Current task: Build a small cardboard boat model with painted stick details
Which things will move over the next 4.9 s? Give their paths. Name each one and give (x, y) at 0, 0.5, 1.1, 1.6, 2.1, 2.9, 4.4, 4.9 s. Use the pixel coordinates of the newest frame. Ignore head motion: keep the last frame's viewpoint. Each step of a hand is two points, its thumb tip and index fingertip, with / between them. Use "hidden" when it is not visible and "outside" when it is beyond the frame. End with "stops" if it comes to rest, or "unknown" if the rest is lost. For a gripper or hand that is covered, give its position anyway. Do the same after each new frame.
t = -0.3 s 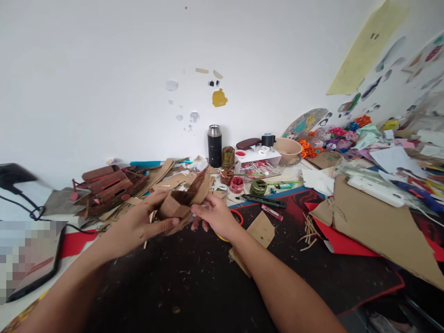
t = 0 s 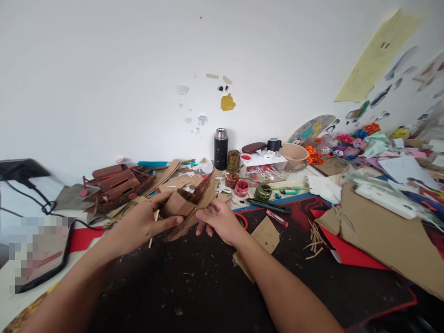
left hand: (185, 216)/(185, 195) (185, 214)/(183, 207) (184, 214)/(189, 208) (182, 212)/(190, 198) (185, 204)/(181, 187) (187, 209)/(187, 186) (184, 209)/(184, 195) (185, 206)/(184, 194)

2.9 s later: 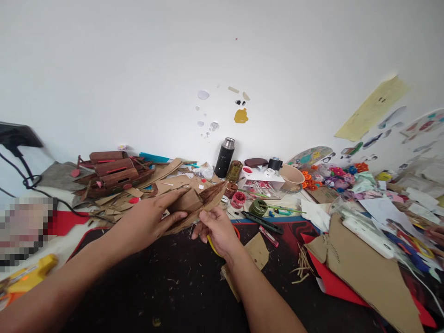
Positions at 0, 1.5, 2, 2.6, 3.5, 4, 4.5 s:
brown cardboard boat with curved canopy: (187, 207) (187, 209) (187, 208) (187, 210) (184, 217) (186, 212) (180, 206)
left hand: (187, 211)/(189, 188) (186, 211)/(185, 196) (187, 208)/(184, 195) (180, 209)/(186, 191) (173, 203)/(185, 190) (173, 218)/(186, 196) unknown

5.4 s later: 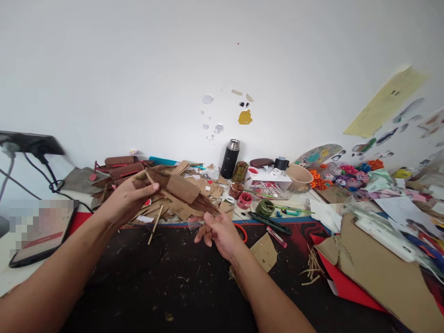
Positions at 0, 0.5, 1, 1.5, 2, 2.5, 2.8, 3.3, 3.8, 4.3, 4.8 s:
brown cardboard boat with curved canopy: (182, 192) (165, 192) (184, 218) (194, 210) (191, 212) (190, 210) (192, 212) (191, 213) (189, 213) (182, 209) (184, 219)
left hand: (160, 182)/(165, 167) (146, 178)/(155, 172) (171, 196)/(180, 189) unknown
right hand: (203, 212)/(195, 208) (210, 217)/(185, 221) (201, 208)/(174, 226) (207, 208)/(187, 219) (202, 211)/(188, 224) (205, 208)/(183, 223) (202, 210)/(181, 221) (201, 210)/(181, 223) (199, 211)/(181, 227) (198, 213)/(194, 206) (189, 224)/(200, 197)

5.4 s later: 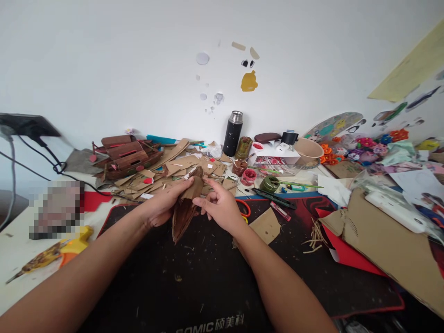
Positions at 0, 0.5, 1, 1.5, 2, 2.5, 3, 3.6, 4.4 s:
left hand: (196, 180)/(203, 188) (196, 177)/(208, 188) (196, 175)/(211, 192) (196, 176)/(198, 177) (194, 175)/(205, 189) (195, 173)/(201, 185) stops
right hand: (192, 198)/(200, 179) (192, 198)/(200, 179) (192, 197)/(199, 180) (189, 207)/(199, 180) (189, 208)/(197, 182) (189, 208)/(198, 181) (190, 206)/(198, 180) stops

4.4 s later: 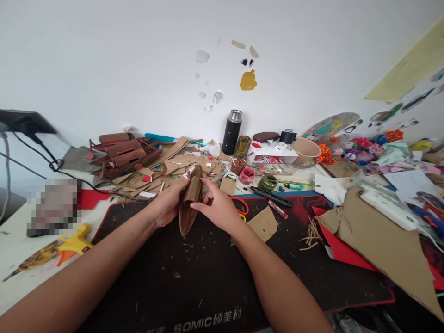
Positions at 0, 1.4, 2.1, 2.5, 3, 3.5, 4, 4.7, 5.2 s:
brown cardboard boat with curved canopy: (191, 196) (194, 193) (191, 192) (191, 191) (192, 189) (181, 173) (185, 171) (194, 172) (190, 179)
left hand: (193, 178)/(201, 181) (203, 184)/(204, 189) (196, 177)/(199, 181) (197, 176)/(198, 175) (196, 180)/(199, 176) (177, 164)/(180, 161) (179, 161)/(185, 160) (169, 154)/(184, 158) (185, 173)/(183, 169)
right hand: (191, 205)/(197, 179) (200, 185)/(198, 190) (204, 182)/(203, 189) (199, 186)/(194, 188) (200, 184)/(199, 190) (197, 190)/(198, 180) (210, 179)/(207, 177) (209, 181)/(207, 196) (207, 182)/(205, 195)

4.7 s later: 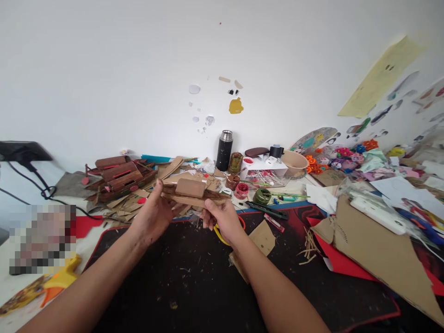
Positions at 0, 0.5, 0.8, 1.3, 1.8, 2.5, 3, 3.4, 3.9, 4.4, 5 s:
brown cardboard boat with curved canopy: (189, 191) (186, 200) stops
left hand: (165, 176)/(180, 179) (181, 194)/(179, 190) (184, 197)/(185, 190) (183, 197)/(185, 192) (172, 194)/(177, 188) (171, 202)/(178, 188) (175, 204)/(181, 191) (171, 205)/(178, 192) (175, 207)/(183, 189) (178, 208)/(185, 189) (182, 205)/(185, 194)

